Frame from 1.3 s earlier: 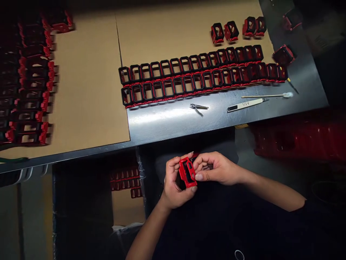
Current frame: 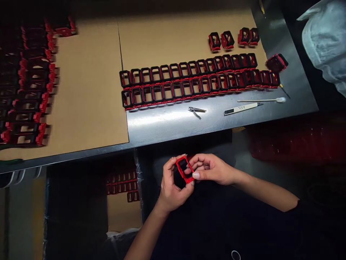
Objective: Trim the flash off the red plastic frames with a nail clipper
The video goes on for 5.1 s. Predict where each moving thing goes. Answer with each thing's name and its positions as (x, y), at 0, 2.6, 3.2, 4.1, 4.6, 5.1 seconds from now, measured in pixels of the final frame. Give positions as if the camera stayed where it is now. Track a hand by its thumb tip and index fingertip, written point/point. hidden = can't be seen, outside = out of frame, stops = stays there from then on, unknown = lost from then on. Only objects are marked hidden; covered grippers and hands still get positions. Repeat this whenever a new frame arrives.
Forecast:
red and black plastic frame: (185, 169) hidden (127, 198) stops
red and black plastic frame: (274, 79) (294, 79) (200, 164) (194, 164) (197, 166) (203, 166)
red and black plastic frame: (265, 79) (289, 75) (185, 174) (185, 182) (187, 182) (179, 178)
left hand: (191, 179)/(177, 159) (181, 170)/(177, 160) (193, 170)/(192, 165) (193, 178)/(194, 178) (197, 179)/(198, 179) (188, 173)/(188, 169)
right hand: (192, 177)/(188, 168) (263, 98)/(261, 95) (200, 154)/(188, 154) (200, 150)/(189, 152) (198, 164)/(192, 164) (198, 169)/(198, 165)

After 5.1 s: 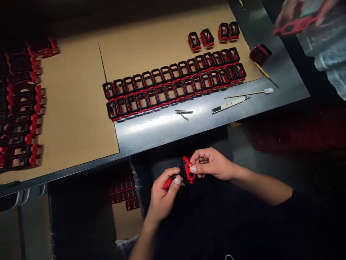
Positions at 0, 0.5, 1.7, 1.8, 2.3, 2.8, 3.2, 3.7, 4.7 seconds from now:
red and black plastic frame: (168, 183) (174, 180) (175, 184) (174, 184) (177, 184) (177, 186) (180, 188) (173, 184) (175, 181)
left hand: (180, 177)/(181, 172) (184, 172)/(185, 175) (189, 183)/(177, 160) (186, 182)/(177, 160) (185, 180)/(169, 160) (188, 185)/(166, 164) (187, 184)/(170, 162) (185, 182)/(172, 156) (195, 186)/(182, 162)
right hand: (187, 173)/(190, 168) (189, 177)/(189, 173) (190, 174)/(187, 173) (192, 172)/(187, 172) (190, 173)/(184, 168) (192, 170)/(190, 171) (195, 168)/(185, 166) (193, 187)/(194, 176) (191, 171)/(192, 170)

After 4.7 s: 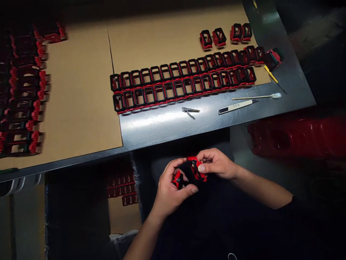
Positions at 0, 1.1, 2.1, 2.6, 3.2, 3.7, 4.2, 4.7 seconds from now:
red and black plastic frame: (197, 170) (195, 182) (190, 179) (195, 180) (193, 180) (193, 180) (185, 184) (178, 184)
red and black plastic frame: (178, 179) (182, 188) (179, 187) (182, 186) (181, 187) (181, 188) (175, 188) (171, 192)
metal nail clipper: (190, 111) (190, 111) (194, 119) (210, 179) (207, 180) (207, 183) (198, 166) (191, 109)
left hand: (198, 185)/(185, 161) (194, 187)/(192, 166) (192, 187)/(185, 162) (198, 190)/(189, 163) (197, 189)/(188, 164) (198, 190)/(189, 165) (196, 195)/(179, 168) (189, 190)/(168, 177)
right hand: (195, 170)/(195, 169) (192, 182)/(192, 180) (196, 122)/(195, 116) (206, 189)/(207, 187) (205, 194)/(205, 190) (206, 193)/(203, 191) (203, 169)/(203, 169) (194, 149)/(189, 147)

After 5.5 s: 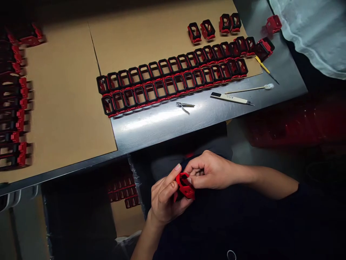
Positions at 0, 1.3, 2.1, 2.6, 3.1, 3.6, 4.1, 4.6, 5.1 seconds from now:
red and black plastic frame: (185, 186) (186, 189) (186, 189) (179, 182) (180, 180) (181, 179) (182, 174) (181, 172) (181, 165)
red and black plastic frame: hidden hidden hidden (172, 188) (173, 189) (174, 188) (176, 184) (175, 182) (174, 179)
left hand: (192, 190)/(177, 182) (191, 191)/(179, 187) (192, 190)/(180, 183) (192, 200)/(167, 164) (192, 193)/(173, 166) (193, 190)/(174, 165) (192, 184)/(174, 162) (192, 181)/(174, 162) (188, 177)/(171, 160)
right hand: (189, 183)/(185, 184) (194, 186)/(185, 188) (188, 184)/(186, 186) (192, 187)/(184, 183) (185, 191)/(186, 180) (186, 187)/(187, 178) (188, 178)/(186, 176) (186, 179)/(185, 173) (186, 176)/(178, 163)

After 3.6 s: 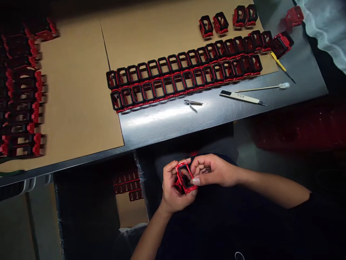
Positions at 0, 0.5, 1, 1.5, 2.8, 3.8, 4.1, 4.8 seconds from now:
red and black plastic frame: (186, 177) (187, 172) (186, 170) (186, 163) (189, 169) hidden hidden hidden
red and black plastic frame: (178, 186) (180, 182) (179, 180) (178, 176) (178, 189) hidden hidden (193, 147)
left hand: (197, 189)/(179, 163) (197, 183)/(180, 160) (197, 180)/(179, 159) (193, 176)/(176, 157) (180, 170)/(186, 171) (127, 194)/(124, 196) unknown
right hand: (191, 186)/(192, 176) (193, 177)/(190, 174) (191, 177)/(190, 171) (191, 175)/(183, 161) (184, 159)/(189, 163) (173, 160)/(181, 154) (173, 161)/(181, 158) (196, 162)/(197, 157)

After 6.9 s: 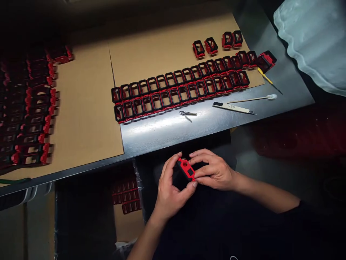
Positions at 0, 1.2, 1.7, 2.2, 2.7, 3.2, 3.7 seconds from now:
red and black plastic frame: (187, 169) (188, 174) (191, 175) (190, 172) (184, 172) (180, 175) (175, 179)
left hand: (193, 180)/(179, 154) (191, 180)/(175, 159) (194, 185)/(184, 165) (185, 179)/(183, 162) (191, 186)/(174, 160) (189, 185)/(171, 163) (184, 191)/(164, 167)
right hand: (193, 181)/(193, 179) (194, 169)/(193, 171) (194, 162)/(191, 166) (202, 168)/(199, 168) (193, 187)/(192, 182) (192, 171)/(191, 169) (191, 120)/(193, 112)

